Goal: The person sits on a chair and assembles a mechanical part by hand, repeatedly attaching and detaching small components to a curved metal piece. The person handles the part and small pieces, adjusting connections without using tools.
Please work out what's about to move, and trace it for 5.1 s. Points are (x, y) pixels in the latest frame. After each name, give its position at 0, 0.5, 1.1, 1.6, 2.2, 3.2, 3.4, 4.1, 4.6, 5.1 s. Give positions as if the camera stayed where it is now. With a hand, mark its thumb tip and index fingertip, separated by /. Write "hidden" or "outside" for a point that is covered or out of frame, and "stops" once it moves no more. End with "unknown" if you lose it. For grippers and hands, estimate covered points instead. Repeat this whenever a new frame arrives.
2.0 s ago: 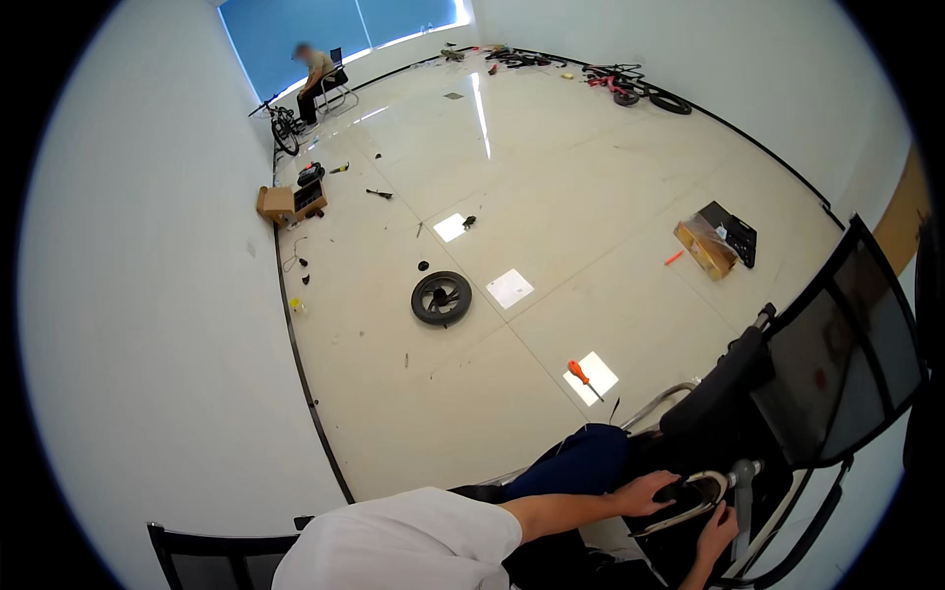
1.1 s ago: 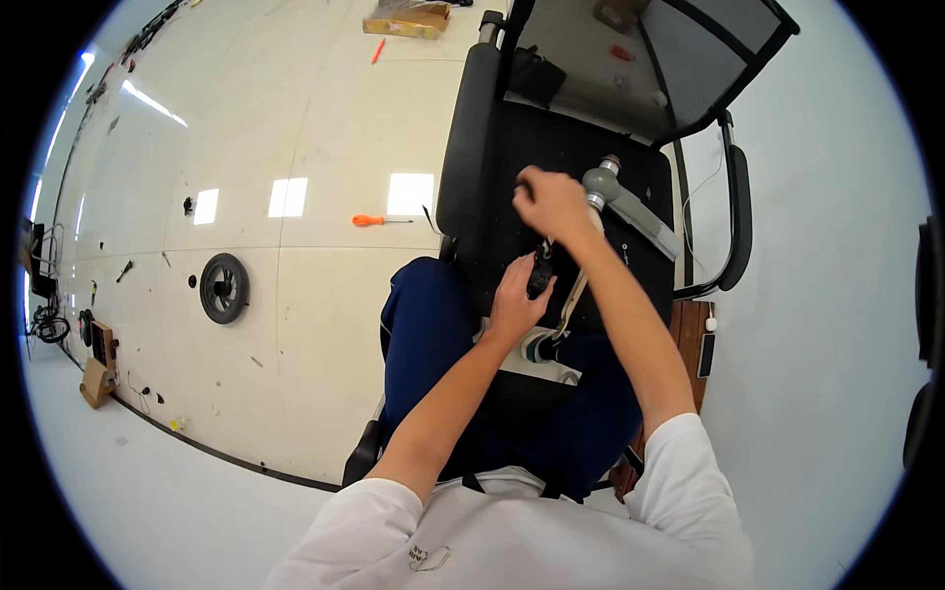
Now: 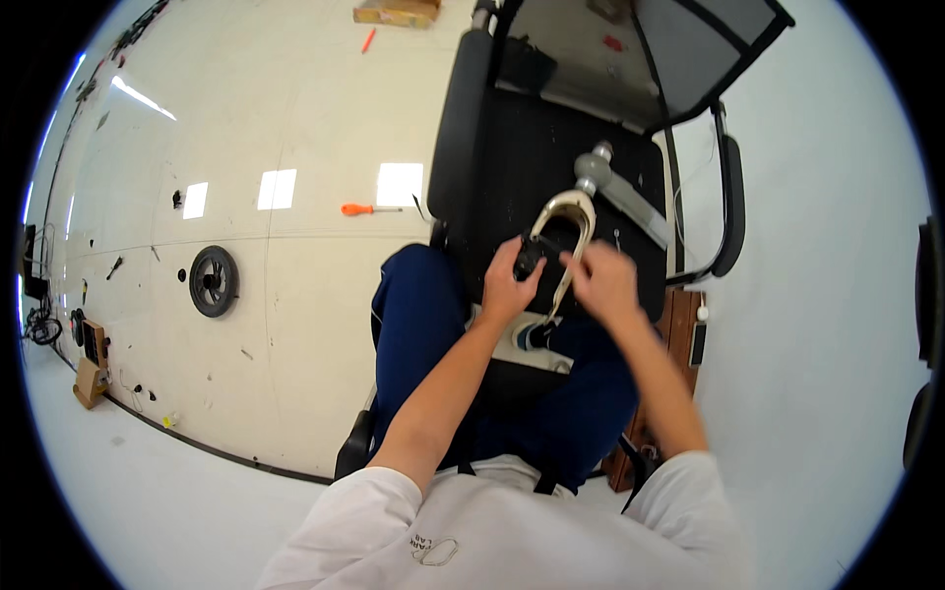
metal bike fork with grey stem: (573, 208) (579, 209) (580, 209) (580, 208) (582, 211) (583, 212) (580, 209) (573, 266) (580, 207) (581, 207)
long black hex key: (552, 246) (552, 270) (561, 251) (568, 236) (554, 256) (537, 237) (540, 241) (541, 224) (534, 233) (526, 241)
right hand: (564, 260)/(586, 270) (555, 311)/(557, 288) (497, 190)/(507, 192) (605, 226)/(610, 229) (573, 278)/(579, 291) (537, 245)/(547, 244) (541, 252)/(551, 250) (535, 194)/(549, 175) (482, 170)/(494, 142) (467, 274)/(478, 270)

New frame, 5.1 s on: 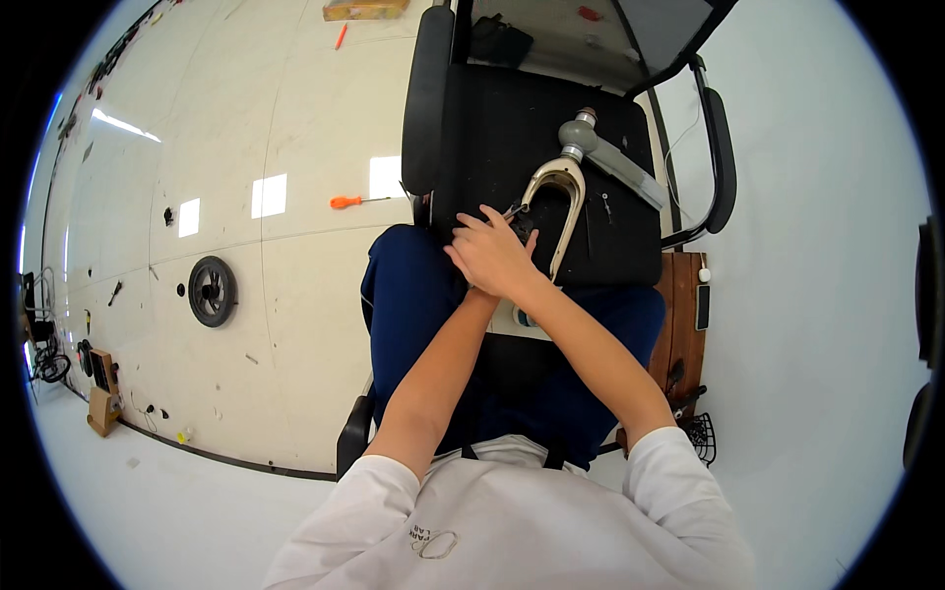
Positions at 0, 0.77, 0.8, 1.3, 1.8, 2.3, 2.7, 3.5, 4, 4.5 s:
metal bike fork with grey stem: (563, 173) (573, 205) (575, 211) (561, 174) (559, 171) (563, 175) (561, 174) (572, 175) (559, 175) (564, 179)
long black hex key: (509, 214) (532, 173) (525, 173) (527, 234) (538, 184) (483, 226) (507, 212) (512, 151) (547, 217) (549, 225)
right hand: (454, 255)/(464, 249) (537, 147)/(533, 141) (520, 141)/(517, 135) (522, 301)/(517, 286) (557, 175)/(565, 157) (525, 301)/(529, 284) (447, 257)/(456, 237) (508, 174)/(522, 170) (565, 252)/(575, 230) (453, 262)/(477, 255)

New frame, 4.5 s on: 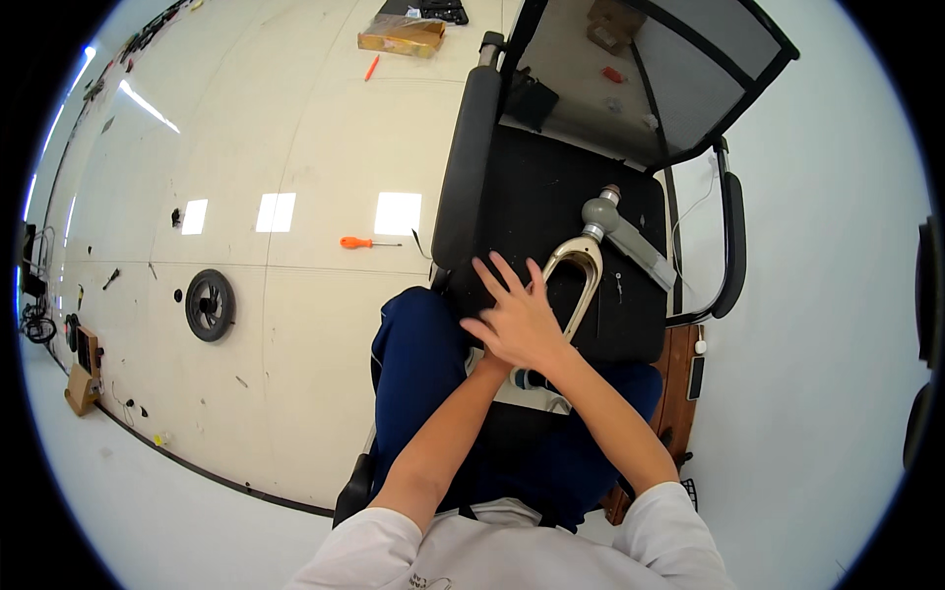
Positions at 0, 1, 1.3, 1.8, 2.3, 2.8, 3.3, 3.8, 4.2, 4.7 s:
black brake caliper: (534, 307) (537, 309) (538, 284) (538, 308) (536, 306) (537, 307) (540, 307) (542, 308) (544, 308) (547, 300)
long black hex key: (564, 299) (567, 314) (529, 282) (570, 281) (510, 223) (532, 324) (546, 309) (560, 294) (570, 283) (567, 291)
right hand: (468, 328)/(491, 322) (589, 359)/(592, 334) (487, 322)/(490, 317) (603, 272)/(605, 287) (514, 230)/(526, 225) (514, 372)/(523, 371) (502, 331)/(502, 315) (485, 302)/(483, 292) (610, 269)/(620, 278) (490, 262)/(521, 252)

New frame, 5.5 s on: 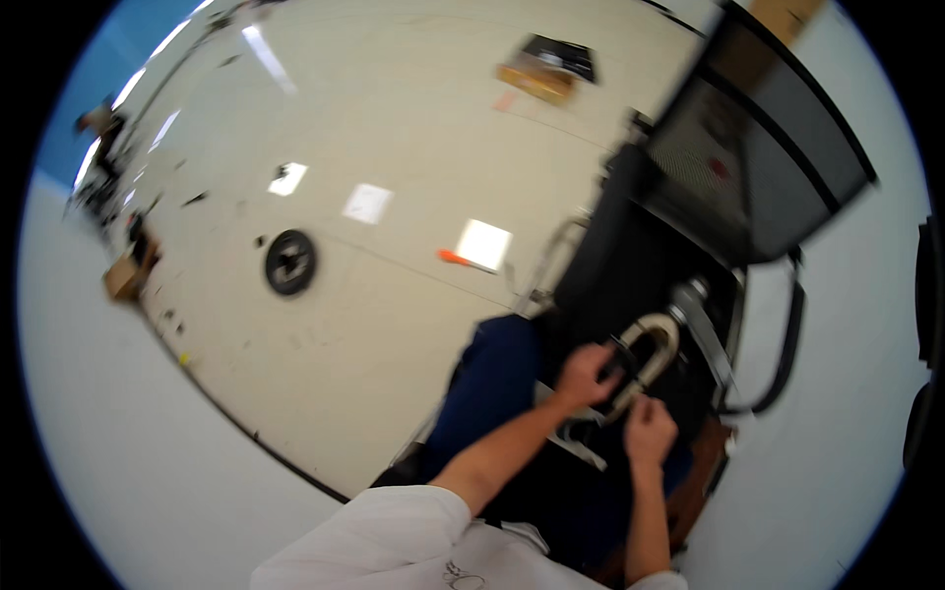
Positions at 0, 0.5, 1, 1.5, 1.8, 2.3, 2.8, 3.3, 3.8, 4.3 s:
long black hex key: (631, 369) (601, 366) (631, 317) (651, 348) (643, 353) (641, 352) (635, 364) (635, 354) (634, 362) (632, 348)
right hand: (641, 397)/(640, 408) (573, 406)/(590, 398) (622, 274)/(629, 276) (687, 323)/(688, 323) (689, 342)/(686, 341) (655, 356)/(670, 350) (642, 374)/(649, 394) (636, 358)/(640, 369) (634, 368)/(643, 384) (637, 351)/(652, 368)

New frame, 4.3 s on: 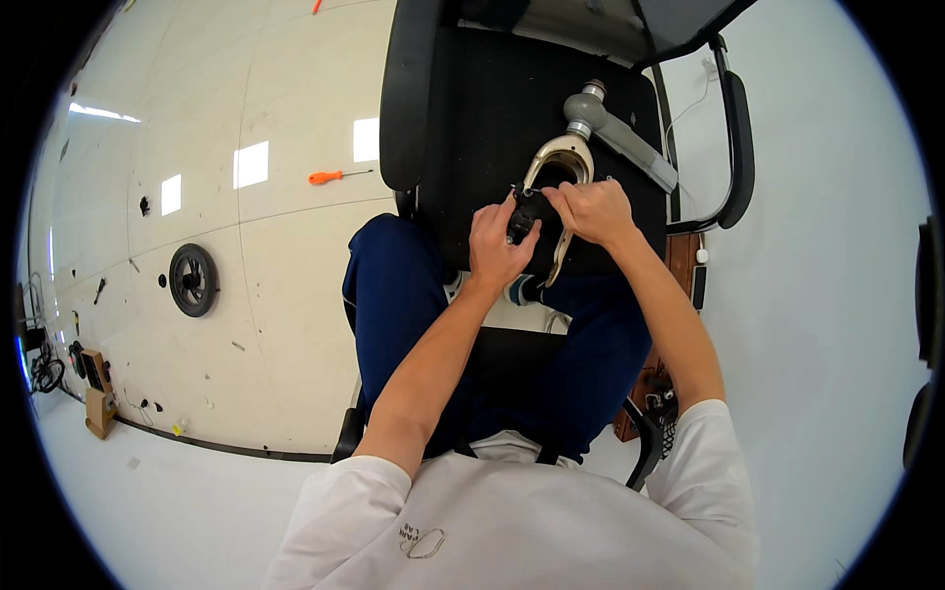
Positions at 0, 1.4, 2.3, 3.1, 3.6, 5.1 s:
metal bike fork with grey stem: (569, 150) (577, 133) (552, 136) (559, 140) (562, 139) (556, 207)
black brake caliper: (523, 218) (516, 183) (514, 172) (505, 201) stops
long black hex key: (537, 190) hidden hidden (522, 219) (549, 184) (521, 146)
left hand: (535, 224)/(517, 196) (523, 199)/(510, 161) (504, 196)/(505, 162) (487, 219)/(497, 172) (518, 224)/(506, 170) (523, 215)/(508, 168)
right hand: (545, 192)/(572, 205) (538, 86)/(563, 81) (467, 236)/(468, 219) (516, 252)/(526, 199) (575, 205)/(574, 195) (515, 126)/(520, 112)

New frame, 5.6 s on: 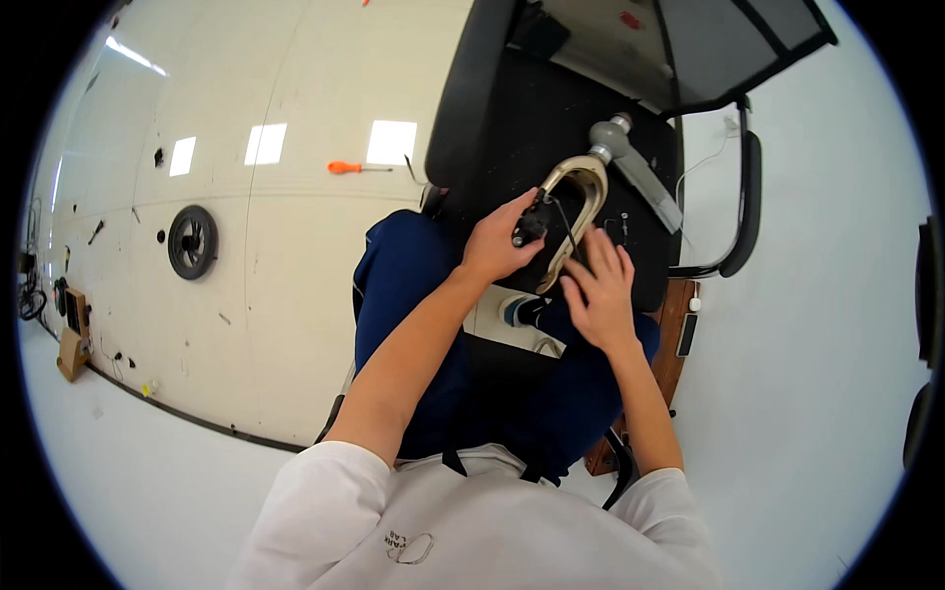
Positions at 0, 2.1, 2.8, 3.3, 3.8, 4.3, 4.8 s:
metal bike fork with grey stem: (586, 170) (584, 169) (587, 169) (587, 172) (580, 230) (586, 167) (586, 172)
long black hex key: (567, 224) (565, 195) (498, 231) (574, 212) (554, 211) (531, 211) (578, 207)
right hand: (567, 278)/(572, 259) (579, 206)/(588, 190) (515, 226)/(517, 211) (602, 232)/(609, 247) (518, 150)/(537, 141) (497, 253)/(517, 246) (614, 222)/(616, 226)

